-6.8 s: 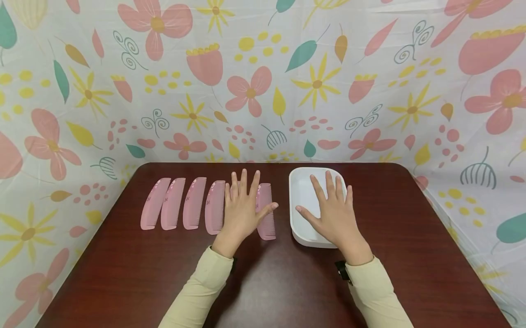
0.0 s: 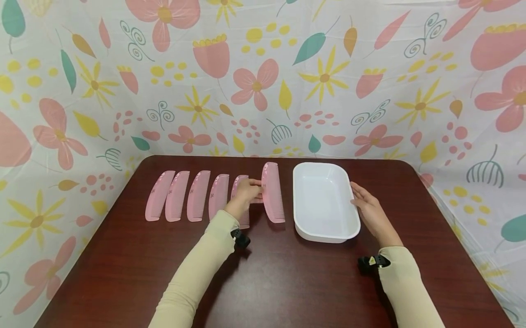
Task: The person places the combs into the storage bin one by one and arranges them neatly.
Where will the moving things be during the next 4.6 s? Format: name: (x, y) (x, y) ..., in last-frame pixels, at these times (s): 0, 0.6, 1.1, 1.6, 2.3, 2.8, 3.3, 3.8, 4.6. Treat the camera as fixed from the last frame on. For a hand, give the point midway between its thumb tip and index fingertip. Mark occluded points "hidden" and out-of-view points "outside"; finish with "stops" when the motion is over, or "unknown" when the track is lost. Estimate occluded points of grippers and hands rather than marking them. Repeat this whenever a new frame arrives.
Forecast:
pink plastic comb: (273, 192) (281, 178) (306, 173) (323, 182) (330, 194) (333, 201) (335, 205) (334, 206) (330, 207)
left hand: (273, 187) (282, 173) (307, 169) (323, 176) (331, 188) (334, 196) (336, 201) (335, 202) (333, 198)

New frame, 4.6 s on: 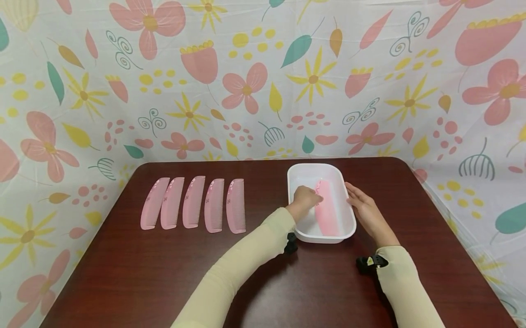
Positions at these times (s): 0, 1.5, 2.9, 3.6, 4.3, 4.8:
left hand: (328, 198) (291, 178) (238, 192) (242, 196) stops

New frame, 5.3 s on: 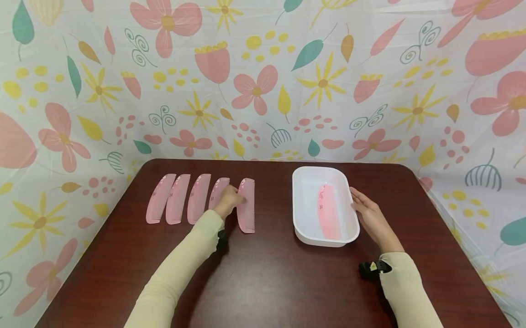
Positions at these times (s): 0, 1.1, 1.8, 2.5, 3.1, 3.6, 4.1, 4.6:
pink plastic comb: (246, 205) (257, 193) (275, 187) (297, 186) (315, 192) (324, 201) (328, 206) (328, 209)
left hand: (251, 200) (258, 183) (275, 177) (299, 175) (315, 183) (324, 192) (327, 199) (326, 202)

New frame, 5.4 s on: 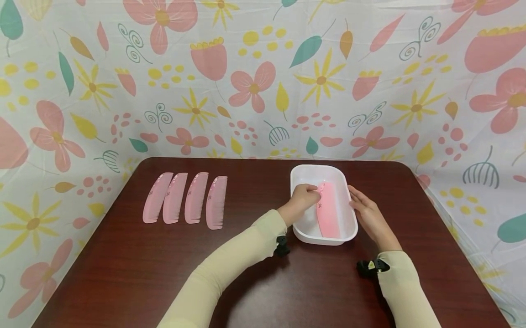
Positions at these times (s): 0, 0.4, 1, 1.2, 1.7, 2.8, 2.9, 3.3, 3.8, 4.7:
pink plastic comb: (215, 202) (215, 202) (215, 202) (215, 202) (215, 202) (218, 203) (217, 203) (220, 204) (220, 203) (232, 197)
left hand: (326, 193) (311, 183) (261, 173) (246, 175) (222, 182) (225, 192) (224, 193) (223, 194) (229, 198) (231, 189)

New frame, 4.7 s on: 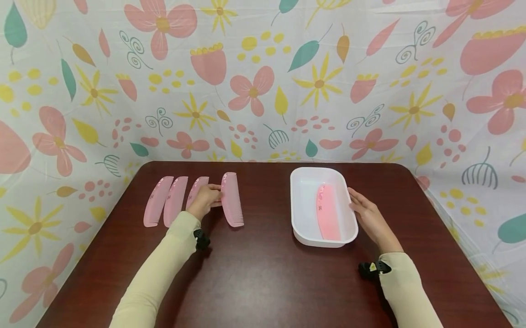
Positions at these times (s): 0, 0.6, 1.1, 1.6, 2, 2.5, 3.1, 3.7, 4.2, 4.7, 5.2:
pink plastic comb: (232, 200) (243, 189) (259, 186) (278, 188) (292, 190) (304, 193) (315, 198) (324, 203) (326, 208) (328, 210) (330, 210)
left hand: (231, 192) (243, 181) (259, 178) (278, 179) (292, 180) (303, 182) (315, 186) (325, 192) (328, 198) stops

